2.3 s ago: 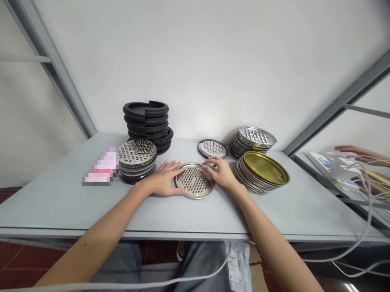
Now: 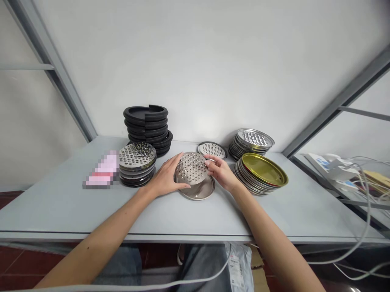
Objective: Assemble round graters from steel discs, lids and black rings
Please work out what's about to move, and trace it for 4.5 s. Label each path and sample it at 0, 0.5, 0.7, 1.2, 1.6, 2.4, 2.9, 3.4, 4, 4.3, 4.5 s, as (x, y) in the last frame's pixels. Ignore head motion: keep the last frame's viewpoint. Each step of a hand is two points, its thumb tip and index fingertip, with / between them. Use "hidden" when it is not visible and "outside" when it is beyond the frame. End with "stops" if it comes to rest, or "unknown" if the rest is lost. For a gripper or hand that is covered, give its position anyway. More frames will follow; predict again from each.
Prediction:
dark perforated steel disc: (191, 168) (192, 168) (192, 167) (143, 144) (138, 149) (136, 152) stops
plain silver steel lid: (196, 186) (196, 186) (196, 186) (196, 186) (196, 186) (196, 182) (195, 170) (234, 148) (266, 164) (264, 165) (263, 166)
left hand: (190, 187)/(184, 152) (192, 189)/(187, 152) (195, 187)/(188, 150) (154, 158)/(138, 134) (145, 158)/(133, 138) (180, 195)/(188, 179) (185, 177)/(189, 176) (178, 173)/(181, 165) (182, 178)/(184, 174) stops
right hand: (205, 163)/(204, 157) (205, 164)/(202, 156) (205, 164)/(202, 155) (211, 158)/(207, 155) (206, 162)/(202, 161) (209, 162)/(206, 161) (200, 174)/(195, 170) (233, 170)/(227, 162) (261, 175)/(257, 170) (260, 176)/(254, 172) (259, 176)/(254, 172)

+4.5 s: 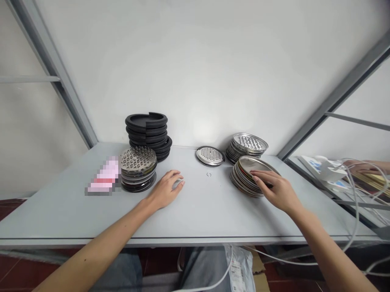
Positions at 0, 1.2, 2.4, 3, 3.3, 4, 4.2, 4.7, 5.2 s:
black plastic ring base: (210, 157) (210, 156) (209, 153) (189, 172) (189, 172) (188, 173) (189, 176) (191, 174) (198, 171)
shiny perforated rimmed lid: (210, 155) (210, 154) (208, 150) (188, 170) (188, 171) (189, 173) (188, 177) (189, 173) (193, 170)
left hand: (183, 182)/(185, 179) (180, 182)/(182, 179) (179, 181)/(182, 179) (185, 186)/(183, 167) (185, 187)/(182, 169) (184, 190)/(186, 174) (187, 199)/(190, 177) (186, 185)/(191, 173) (180, 178)/(184, 170)
right hand: (255, 179)/(250, 175) (213, 167)/(212, 160) (212, 156)/(211, 152) (195, 185)/(188, 177) (193, 189)/(188, 182) (203, 173)/(199, 170) (204, 174)/(202, 177) (201, 182)/(198, 169) (217, 166)/(213, 160)

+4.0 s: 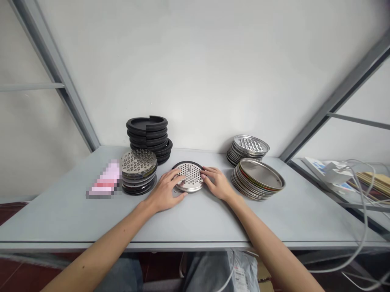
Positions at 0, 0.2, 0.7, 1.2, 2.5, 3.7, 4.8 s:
black plastic ring base: (188, 176) (189, 179) (191, 176) (199, 174) (204, 167) (133, 115) (146, 119)
shiny perforated rimmed lid: (189, 175) (188, 180) (189, 176) (193, 173) (186, 184) stops
left hand: (185, 193)/(187, 177) (187, 202)/(190, 180) (186, 188)/(191, 175) (180, 181)/(184, 173) (189, 189)/(190, 170) (125, 126)/(130, 116) (132, 124)/(138, 116)
right hand: (203, 176)/(199, 173) (204, 177)/(202, 180) (201, 185)/(199, 172) (218, 169)/(213, 163) (222, 160)/(214, 157) (200, 175)/(197, 174) (159, 129)/(161, 118)

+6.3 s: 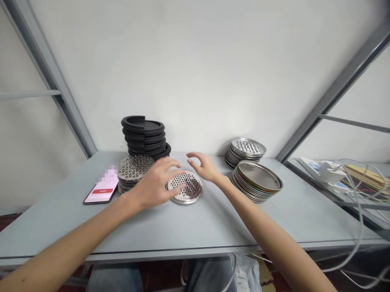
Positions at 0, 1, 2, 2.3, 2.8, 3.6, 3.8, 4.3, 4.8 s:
shiny perforated rimmed lid: (185, 187) (188, 183) (195, 166) (192, 169) (189, 170) (251, 143) stops
left hand: (180, 182)/(184, 170) (188, 201)/(188, 175) (185, 185)/(189, 175) (181, 181)/(187, 179) (180, 180)/(185, 174) (186, 192)/(185, 181) (185, 189)/(185, 182) (187, 193)/(185, 181) (187, 203)/(182, 173)
right hand: (188, 160)/(185, 154) (195, 195)/(193, 174) (207, 168)/(207, 172) (208, 166)/(206, 166) (198, 182)/(191, 181) (251, 147)/(249, 147) (249, 150)/(246, 149) (247, 150)/(244, 147) (200, 174)/(196, 171)

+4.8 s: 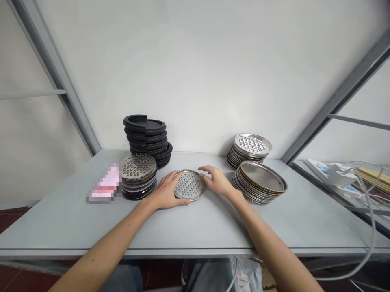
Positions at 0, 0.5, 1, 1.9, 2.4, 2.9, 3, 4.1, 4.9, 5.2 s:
light perforated steel disc: (189, 185) (186, 180) (189, 182) (194, 191) stops
gold-rimmed steel lid: (189, 186) (186, 181) (189, 183) (194, 192) stops
small metal clip: (216, 180) (213, 180) (212, 177) (210, 171) hidden hidden hidden hidden hidden hidden
left hand: (188, 203)/(184, 172) (188, 195)/(181, 171) (183, 187)/(182, 170) (184, 194)/(190, 179) (185, 193)/(188, 181) (184, 190)/(187, 181) (184, 190)/(187, 181) (188, 198)/(186, 179) (189, 198)/(184, 176) (189, 198)/(184, 176)
right hand: (202, 174)/(197, 170) (212, 180)/(214, 182) (211, 178)/(206, 172) (207, 171)/(205, 170) (200, 176)/(198, 175) (201, 175)/(198, 175) (201, 175)/(198, 173) (197, 176)/(197, 177) stops

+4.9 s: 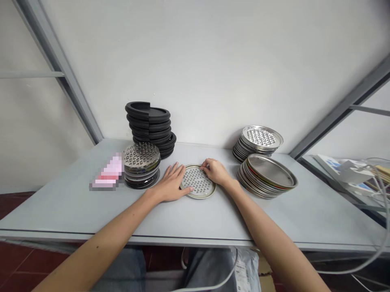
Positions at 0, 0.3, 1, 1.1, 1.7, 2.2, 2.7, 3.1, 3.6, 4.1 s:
right hand: (202, 168)/(203, 169) (203, 167)/(203, 169) (203, 167)/(204, 169) (203, 167)/(204, 169) (202, 169)/(201, 170) (202, 168)/(203, 169) (203, 167)/(203, 168) (203, 166)/(204, 168) (210, 163)/(208, 163) (201, 168)/(198, 171)

